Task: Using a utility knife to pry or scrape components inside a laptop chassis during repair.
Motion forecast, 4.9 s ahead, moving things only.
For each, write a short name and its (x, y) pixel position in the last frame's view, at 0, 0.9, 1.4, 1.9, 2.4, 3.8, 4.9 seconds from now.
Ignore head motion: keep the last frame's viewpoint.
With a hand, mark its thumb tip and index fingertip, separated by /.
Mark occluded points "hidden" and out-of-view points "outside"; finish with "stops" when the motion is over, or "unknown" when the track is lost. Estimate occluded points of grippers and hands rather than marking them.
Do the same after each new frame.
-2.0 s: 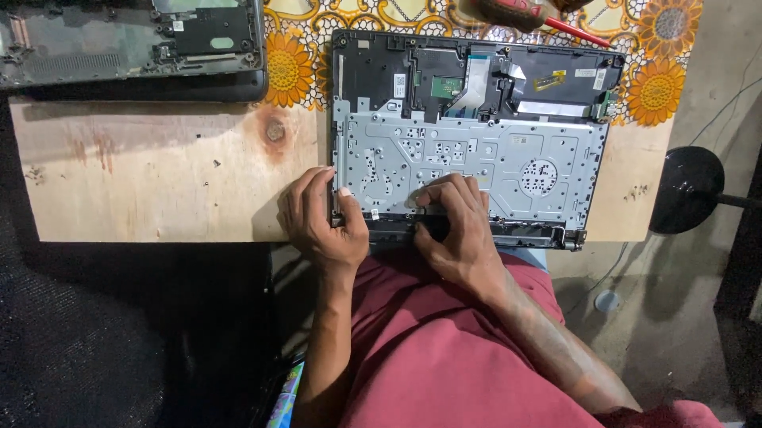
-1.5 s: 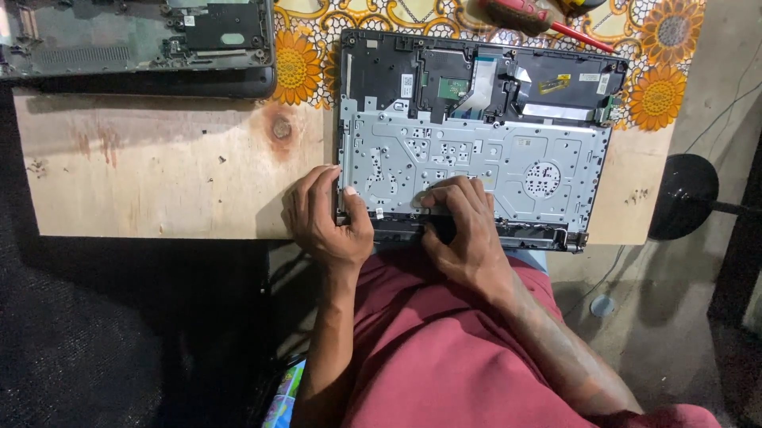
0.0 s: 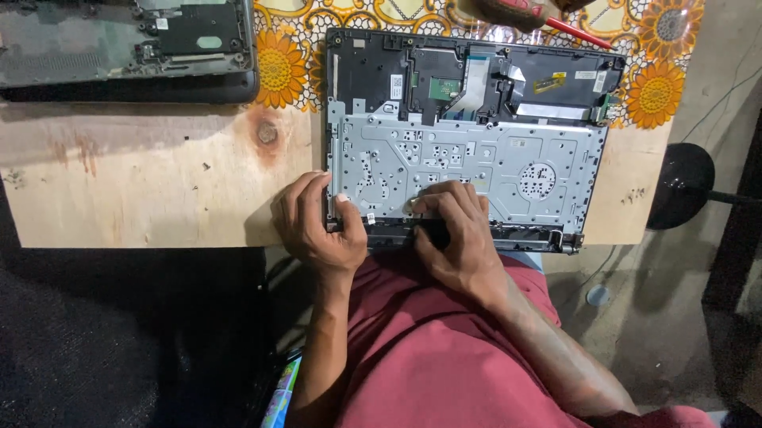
yellow and grey utility knife: (571, 4) (571, 4) outside (641, 51) (509, 291) (485, 278) (492, 277)
right hand: (415, 231)/(416, 214) (424, 232)/(419, 220) outside (653, 88)/(649, 31) (510, 304)/(495, 265) (486, 291)/(472, 255) (491, 295)/(483, 254)

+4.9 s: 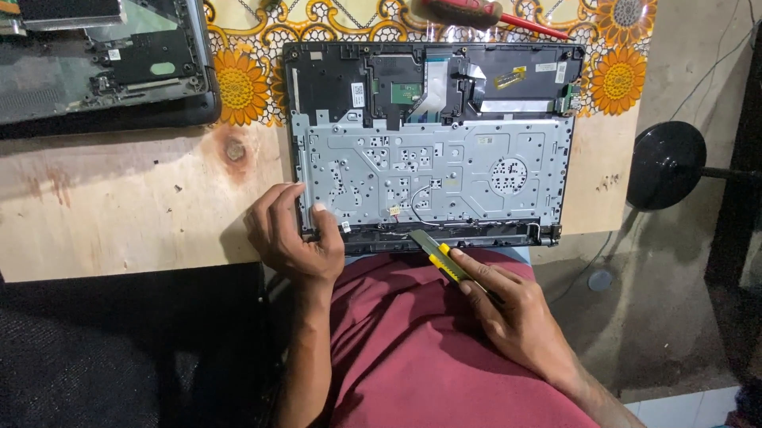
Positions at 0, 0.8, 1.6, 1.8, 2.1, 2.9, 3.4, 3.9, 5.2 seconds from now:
right hand: (465, 290)/(456, 250) (458, 288)/(448, 246) (456, 285)/(441, 246) (455, 286)/(441, 250) (478, 291)/(465, 253) (459, 287)/(446, 251) (468, 289)/(455, 250) (458, 285)/(443, 248) (454, 282)/(431, 252)

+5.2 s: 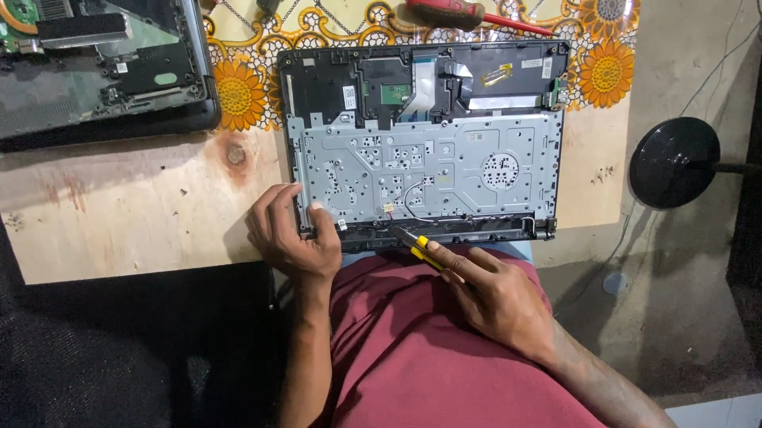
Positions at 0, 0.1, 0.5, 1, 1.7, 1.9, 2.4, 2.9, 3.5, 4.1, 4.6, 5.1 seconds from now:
yellow and grey utility knife: (439, 260) (440, 260) (433, 258) (445, 264) (442, 263) (441, 263) (436, 260) (444, 262) (436, 259) (436, 255) (453, 261) (457, 264)
left hand: (314, 210)/(302, 183) (314, 211)/(304, 185) (312, 211)/(302, 184) (311, 208)/(301, 189) (312, 208)/(301, 189) (313, 208)/(302, 189) (313, 211)/(303, 187) (313, 207)/(301, 189) (312, 206)/(301, 188) (312, 211)/(302, 187) (313, 212)/(302, 188) (374, 241)/(372, 234)
right hand: (448, 276)/(424, 246) (448, 276)/(424, 246) (443, 273)/(417, 245) (455, 283)/(439, 245) (450, 280)/(435, 241) (450, 277)/(435, 240) (445, 274)/(422, 245) (453, 280)/(438, 243) (445, 276)/(429, 241) (444, 270)/(417, 242) (463, 273)/(439, 248) (468, 278)/(449, 253)

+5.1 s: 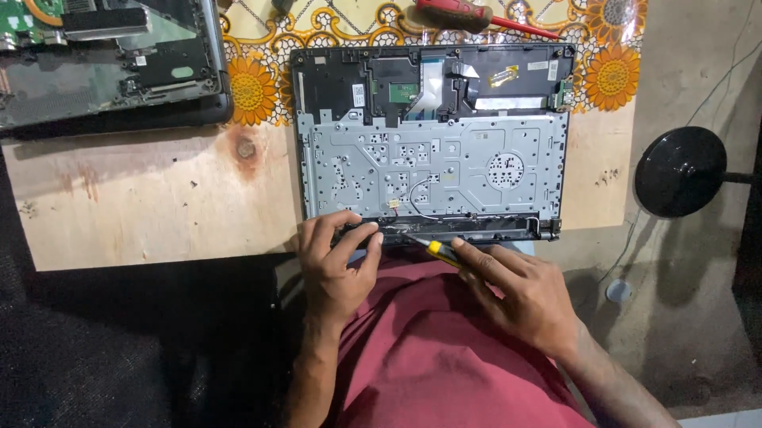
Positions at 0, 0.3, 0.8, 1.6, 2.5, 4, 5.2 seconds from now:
yellow and grey utility knife: (460, 259) (450, 261) (444, 279) (453, 258) (441, 256) stops
left hand: (378, 236)/(376, 229) (373, 234)/(371, 226) (385, 267)/(387, 261) (288, 293)/(292, 286) (407, 249)/(364, 212) (408, 252)/(364, 212) (403, 246)/(368, 210)
right hand: (471, 274)/(452, 248) (464, 279)/(439, 252) (458, 289)/(435, 281) (452, 283)/(442, 251) (438, 278)/(433, 247) (439, 279)/(434, 251) (437, 275)/(424, 255)

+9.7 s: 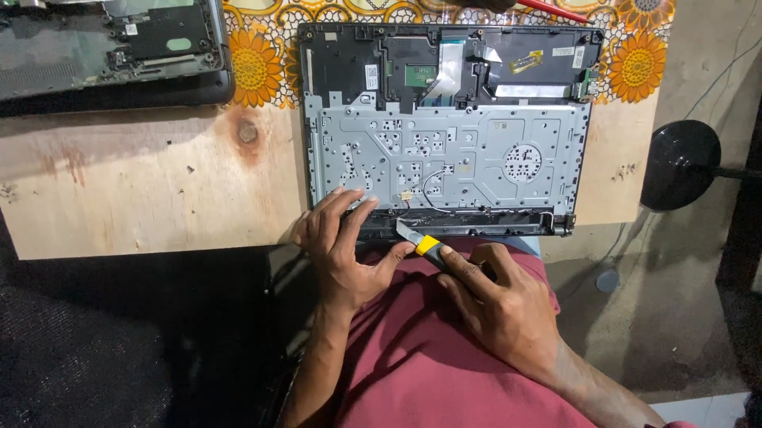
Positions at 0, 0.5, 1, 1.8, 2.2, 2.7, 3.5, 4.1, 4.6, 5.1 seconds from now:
yellow and grey utility knife: (449, 259) (450, 258) (449, 259) (451, 260) (448, 262) (448, 259) (453, 260) (478, 251) (452, 259) (453, 256)
left hand: (413, 243)/(375, 202) (413, 239)/(374, 203) (413, 242)/(375, 202) (415, 240)/(375, 203) (416, 243)/(377, 204) (414, 238)/(376, 203) (425, 236)/(376, 203) (388, 226)/(378, 200) (404, 231)/(379, 200) (407, 224)/(379, 199)
right hand: (444, 281)/(442, 245) (446, 279)/(445, 247) (443, 281)/(443, 248) (445, 280)/(444, 246) (450, 288)/(444, 248) (453, 289)/(438, 248) (462, 288)/(446, 251) (483, 277)/(474, 239) (458, 279)/(445, 246) (464, 279)/(446, 246)

